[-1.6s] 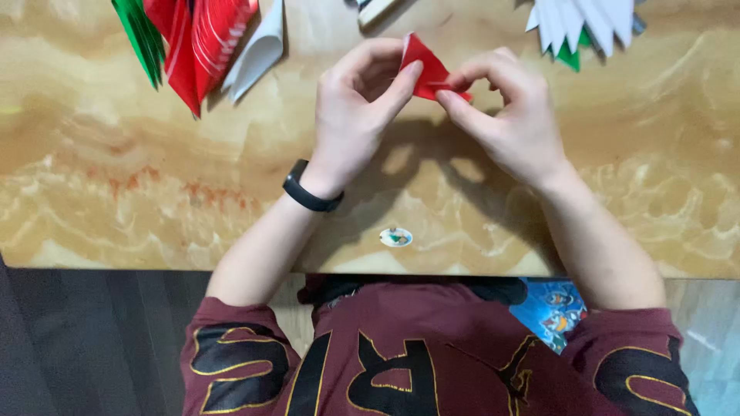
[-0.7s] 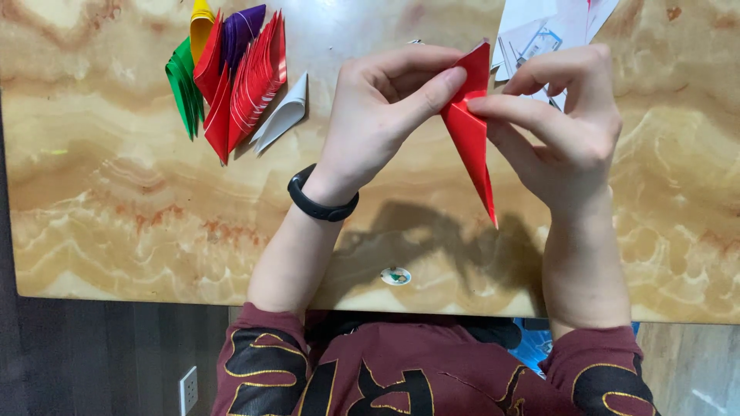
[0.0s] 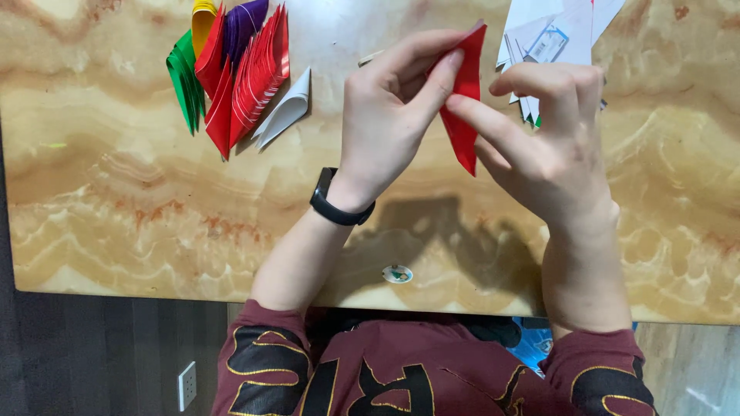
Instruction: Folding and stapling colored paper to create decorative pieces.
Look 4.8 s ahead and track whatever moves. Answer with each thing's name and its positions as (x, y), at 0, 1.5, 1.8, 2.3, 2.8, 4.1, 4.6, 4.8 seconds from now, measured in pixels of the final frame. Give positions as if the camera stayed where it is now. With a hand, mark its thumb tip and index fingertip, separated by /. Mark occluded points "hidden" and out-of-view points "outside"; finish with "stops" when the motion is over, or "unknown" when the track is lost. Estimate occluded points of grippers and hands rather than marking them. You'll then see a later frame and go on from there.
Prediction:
red paper cone: (465, 98) (557, 142) (568, 144) (546, 148) (519, 122) (464, 65) (415, 55) (405, 57)
cream stapler: (370, 58) (370, 58) (370, 58) (370, 58) (370, 58) hidden hidden (514, 45)
left hand: (455, 68)/(468, 37) (490, 127)/(511, 103) (489, 133)/(509, 111) (466, 88)/(482, 49) (477, 97)/(489, 74) (420, 49)/(424, 22) (366, 40)/(362, 18) (362, 43)/(357, 18)
right hand: (476, 129)/(454, 99) (503, 104)/(527, 102) (509, 106)/(524, 102) (518, 121)/(530, 115) (518, 84)/(561, 78) (542, 45)/(512, 31) (435, 57)/(432, 30) (521, 62)/(500, 30)

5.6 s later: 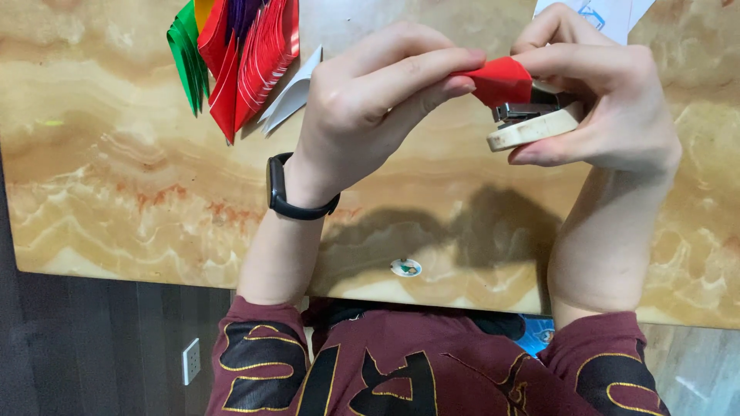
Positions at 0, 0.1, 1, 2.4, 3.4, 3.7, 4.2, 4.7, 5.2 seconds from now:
red paper cone: (502, 81) (502, 79) (488, 70) outside (499, 28) (504, 27) (475, 18) (512, 52) (502, 61)
cream stapler: (535, 120) (533, 116) (528, 78) (462, 101) (451, 116) stops
left hand: (467, 86)/(475, 59) (470, 87)/(475, 58) (469, 56)/(466, 19) outside (456, 74)/(464, 41) (456, 80)/(475, 35) (460, 70)/(461, 24) (482, 103)/(496, 38) (486, 95)/(487, 66)
right hand: (510, 165)/(503, 83) (507, 163)/(506, 80) (542, 96)/(499, 28) (456, 120)/(456, 76) (468, 99)/(465, 60) (465, 95)/(462, 69) (562, 9)/(549, 19) (515, 42)/(520, 22) (510, 53)/(529, 1)

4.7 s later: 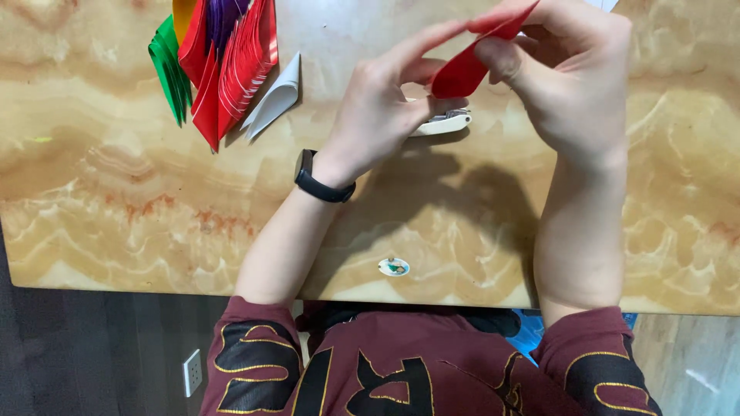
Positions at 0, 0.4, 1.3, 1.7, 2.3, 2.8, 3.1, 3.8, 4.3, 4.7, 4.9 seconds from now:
red paper cone: (476, 55) (465, 64) (405, 39) (315, 50) (229, 61) (171, 69) stops
cream stapler: (442, 119) (442, 119) (442, 119) (442, 119) (442, 119) (442, 119) (442, 119) (442, 119) (429, 117) (377, 40) (377, 40)
red paper triangle with white back: hidden hidden hidden hidden hidden hidden hidden hidden (577, 39) (546, 80) (526, 98)
left hand: (456, 106)/(463, 43) (457, 97)/(456, 70) (396, 43)/(413, 46) unknown
right hand: (483, 46)/(485, 27) (477, 56)/(488, 8) (469, 60)/(468, 31) (501, 39)/(486, 11) (550, 32)/(543, 6) (568, 45)/(573, 5) (525, 59)/(530, 11) (554, 60)/(576, 25) (593, 54)/(597, 27) (541, 104)/(552, 74) (520, 126)/(528, 95)

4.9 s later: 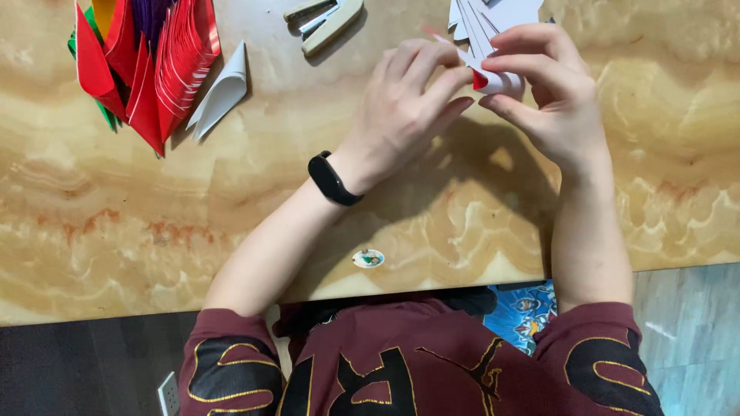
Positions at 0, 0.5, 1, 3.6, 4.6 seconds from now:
red paper triangle with white back: (486, 74) (462, 113) (460, 106) (394, 106) (416, 104)
left hand: (466, 95)/(466, 66) (447, 131)/(439, 109) (424, 116)/(425, 94) (390, 95)/(382, 104) (402, 110)/(405, 90)
right hand: (483, 104)/(487, 70) (456, 131)/(455, 97) (464, 122)/(482, 76) unknown

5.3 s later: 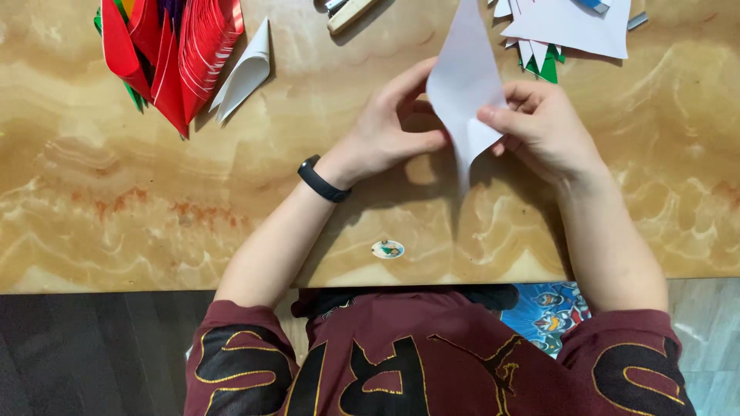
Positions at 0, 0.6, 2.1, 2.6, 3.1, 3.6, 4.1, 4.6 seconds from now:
red paper triangle with white back: (466, 92) (471, 106) (462, 87) (430, 87) (438, 68) (446, 175) (451, 137) (464, 150)
left hand: (444, 139)/(455, 68) (448, 112)/(460, 105) (436, 103)/(444, 97) (403, 80)/(408, 73) (438, 107)/(428, 87) (457, 162)/(466, 150) (471, 151)/(474, 112) (461, 143)/(464, 130)
right hand: (486, 114)/(481, 106) (477, 78)/(473, 70) (471, 114)/(471, 97) (504, 107)/(511, 95) (508, 90)/(520, 72) (486, 161)/(480, 126) (486, 115)/(496, 107) (505, 108)/(507, 102)

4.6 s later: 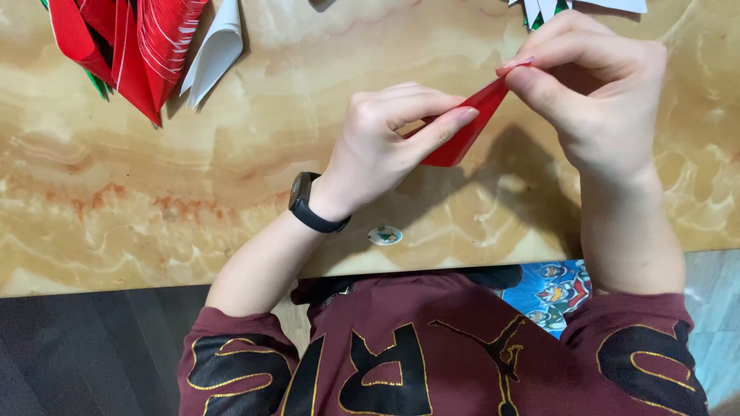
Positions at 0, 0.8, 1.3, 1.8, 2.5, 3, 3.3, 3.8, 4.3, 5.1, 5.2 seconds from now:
red paper triangle with white back: (465, 127) (468, 128) (475, 124) (475, 121) (436, 122) (387, 85) (419, 53) (436, 127) (442, 126) stops
left hand: (461, 121)/(465, 106) (458, 125)/(464, 110) (461, 130)/(465, 113) (458, 127)/(464, 113) (423, 73)/(424, 66) (323, 23)/(326, 18) (344, 57)/(318, 9) (427, 161)/(430, 152) (421, 134)/(416, 124) (415, 125)/(412, 116) (416, 125)/(411, 118)
right hand: (512, 75)/(514, 69) (523, 68)/(525, 67) (524, 63)/(530, 61) (519, 72)/(521, 66) (470, 128)/(477, 122) (488, 105)/(490, 82) (480, 81)/(494, 88) (443, 162)/(447, 159) (470, 129)/(471, 124) (471, 116)/(475, 114) (469, 115)/(475, 113)

